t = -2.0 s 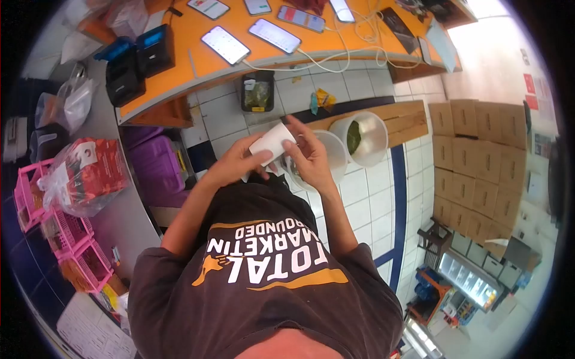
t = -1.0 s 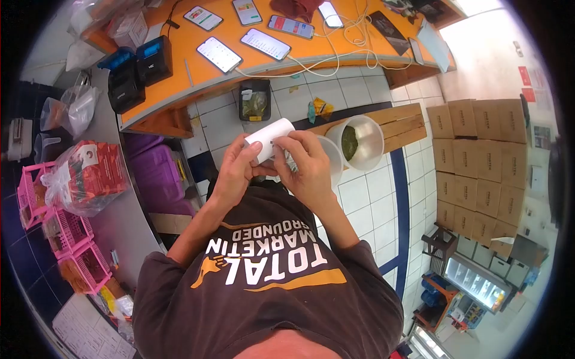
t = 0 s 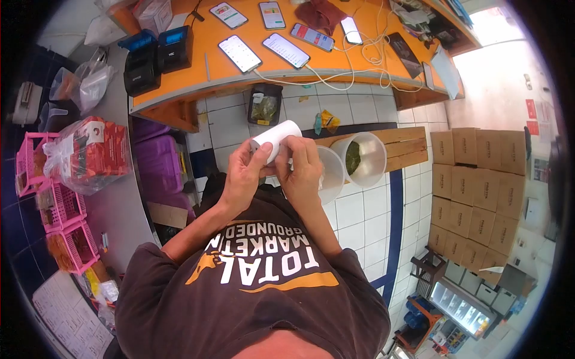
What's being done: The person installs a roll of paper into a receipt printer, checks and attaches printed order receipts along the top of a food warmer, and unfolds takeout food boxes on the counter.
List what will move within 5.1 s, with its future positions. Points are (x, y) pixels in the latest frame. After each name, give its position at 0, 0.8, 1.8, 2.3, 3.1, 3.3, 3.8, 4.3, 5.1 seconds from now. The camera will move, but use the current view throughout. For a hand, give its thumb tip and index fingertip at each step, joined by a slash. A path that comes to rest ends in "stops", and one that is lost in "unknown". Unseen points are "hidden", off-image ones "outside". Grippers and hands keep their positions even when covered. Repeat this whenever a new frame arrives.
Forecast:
white receipt paper roll: (276, 140) (266, 132) (252, 125) (248, 148) (251, 174) (248, 177) (250, 183) (252, 180) (244, 179)
left hand: (265, 143)/(274, 138) (265, 150)/(259, 129) (240, 125)/(252, 127) (238, 132)/(252, 149) (238, 153)/(251, 175) (237, 154)/(250, 176) (242, 166)/(253, 188) (242, 164)/(252, 182) (243, 170)/(244, 177)
right hand: (282, 149)/(285, 141) (282, 152)/(282, 137) (263, 140)/(267, 128) (260, 153)/(256, 145) (265, 175)/(260, 167) (264, 175)/(257, 169) (265, 184)/(259, 179) (260, 179)/(261, 176) (260, 187)/(256, 179)

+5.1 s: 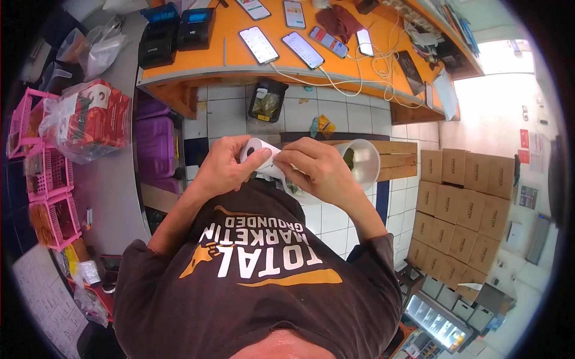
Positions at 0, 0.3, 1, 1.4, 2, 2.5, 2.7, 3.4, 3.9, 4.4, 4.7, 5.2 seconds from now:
white receipt paper roll: (266, 159) (263, 157) (264, 149) (262, 149) (261, 143) (252, 133) (221, 117) (154, 90) (156, 91) (161, 89) stops
left hand: (267, 150)/(264, 158) (266, 151)/(263, 158) (266, 142)/(261, 150) (268, 143)/(261, 150) (268, 139)/(259, 147) (243, 124)/(249, 138) (210, 116)/(208, 100) (149, 105)/(148, 68) (148, 106)/(152, 71) (152, 104)/(156, 72) stops
right hand: (282, 168)/(281, 160) (279, 166)/(279, 158) (281, 160)/(282, 148) (280, 159)/(279, 149) (283, 158)/(284, 148) (249, 148)/(253, 122) (216, 127)/(224, 111) (161, 87)/(162, 84) (161, 86)/(165, 87) (169, 85)/(168, 90) (171, 81)/(172, 86) (174, 85)/(176, 88)

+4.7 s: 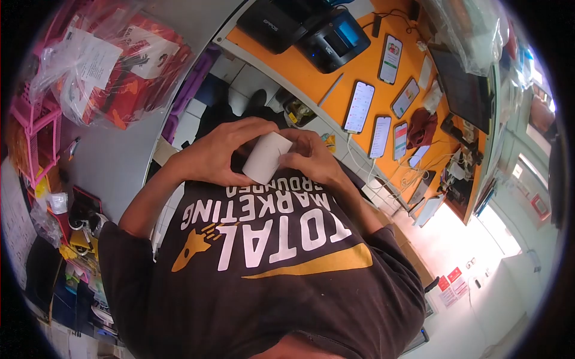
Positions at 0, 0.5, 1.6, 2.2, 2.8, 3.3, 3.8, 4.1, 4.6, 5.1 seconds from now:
white receipt paper roll: (267, 157) (267, 160) (264, 159) (262, 142) (266, 152) (269, 167) (261, 168) (251, 160) (237, 146) (189, 189)
left hand: (252, 182)/(278, 129) (253, 183)/(275, 133) (249, 182)/(272, 128) (257, 170)/(269, 114) (257, 178)/(277, 120) (259, 194)/(285, 134) (251, 189)/(282, 138) (241, 178)/(275, 137) (223, 166)/(264, 124) (193, 204)/(204, 145)
right hand: (280, 159)/(270, 138) (279, 162)/(270, 139) (277, 163)/(268, 143) (281, 149)/(273, 122) (284, 143)/(283, 139) (281, 157)/(285, 150) (277, 146)/(276, 146) (265, 139)/(266, 141) (245, 134)/(251, 137) (165, 191)/(175, 173)

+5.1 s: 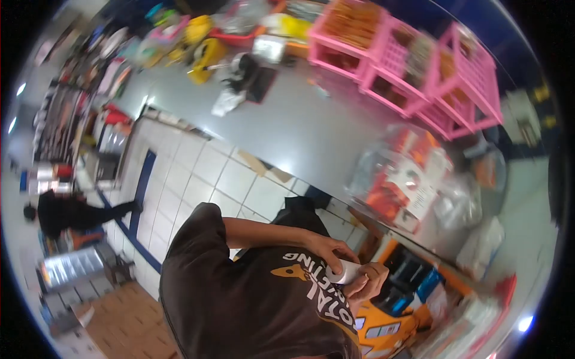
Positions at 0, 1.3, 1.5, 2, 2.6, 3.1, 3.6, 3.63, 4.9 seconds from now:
white receipt paper roll: (345, 272) (295, 247) (286, 242) (336, 216) (385, 295) (375, 310) (370, 312) (371, 314) (389, 331)
left hand: (336, 276)/(359, 269) (281, 251)/(320, 243) (272, 246)/(312, 234) (320, 239)/(352, 191) (368, 291)/(405, 293) (358, 305)/(392, 314) (352, 315)/(389, 310) (353, 318)/(392, 312) (390, 329)/(388, 326)
right hand: (365, 273)/(363, 270) (310, 244)/(311, 241) (298, 239)/(300, 236) (358, 229)/(367, 223) (379, 301)/(394, 305) (371, 320)/(373, 321) (369, 319)/(376, 309) (369, 320)/(376, 309) (392, 333)/(390, 325)

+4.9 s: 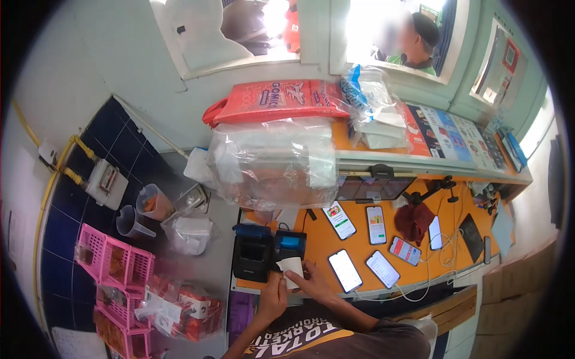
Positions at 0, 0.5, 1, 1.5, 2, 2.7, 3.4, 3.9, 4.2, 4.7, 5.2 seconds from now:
white receipt paper roll: (292, 272) (289, 276) (289, 287) (278, 294) (277, 298) (275, 299) (281, 294) (280, 291) (278, 294) (276, 297) (273, 295)
left hand: (282, 280)/(283, 280) (280, 275)/(278, 280) (286, 289)/(284, 282) (271, 300)/(270, 293) (269, 303)/(269, 296) (268, 304)/(269, 300) (275, 301)/(276, 293) (272, 296)/(267, 295) (269, 296)/(266, 295) (265, 292)/(263, 296) (263, 295)/(262, 299)
right hand: (288, 272)/(292, 266) (285, 277)/(288, 271) (285, 284)/(287, 283) (277, 291)/(277, 284) (277, 293)/(276, 287) (276, 293)/(274, 292) (281, 289)/(279, 286) (284, 285)/(277, 285) (280, 289)/(277, 285) (276, 295)/(273, 289) (287, 285)/(278, 278)

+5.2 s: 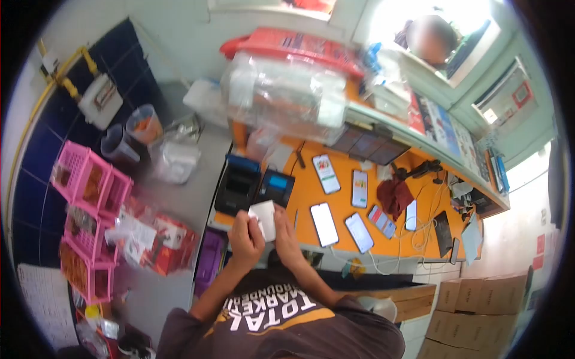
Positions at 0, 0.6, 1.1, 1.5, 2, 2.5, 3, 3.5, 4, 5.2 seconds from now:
white receipt paper roll: (263, 221) (259, 227) (273, 253) (274, 256) (271, 269) (269, 280) (261, 284) (245, 284) (242, 284) (235, 175)
left hand: (254, 218)/(252, 223) (254, 221)/(255, 210) (269, 243)/(278, 245) (269, 244)/(278, 250) (266, 256)/(273, 256) (266, 269)/(269, 267) (254, 271)/(260, 270) (235, 259)/(257, 267) (229, 259)/(254, 270) (227, 170)/(237, 179)
right hand: (279, 212)/(268, 206) (266, 223)/(274, 206) (271, 257)/(274, 238) (266, 260)/(275, 240) (270, 272)/(275, 259) (272, 283)/(275, 269) (264, 290)/(267, 276) (256, 282)/(254, 270) (248, 289)/(246, 276) (242, 182)/(240, 171)

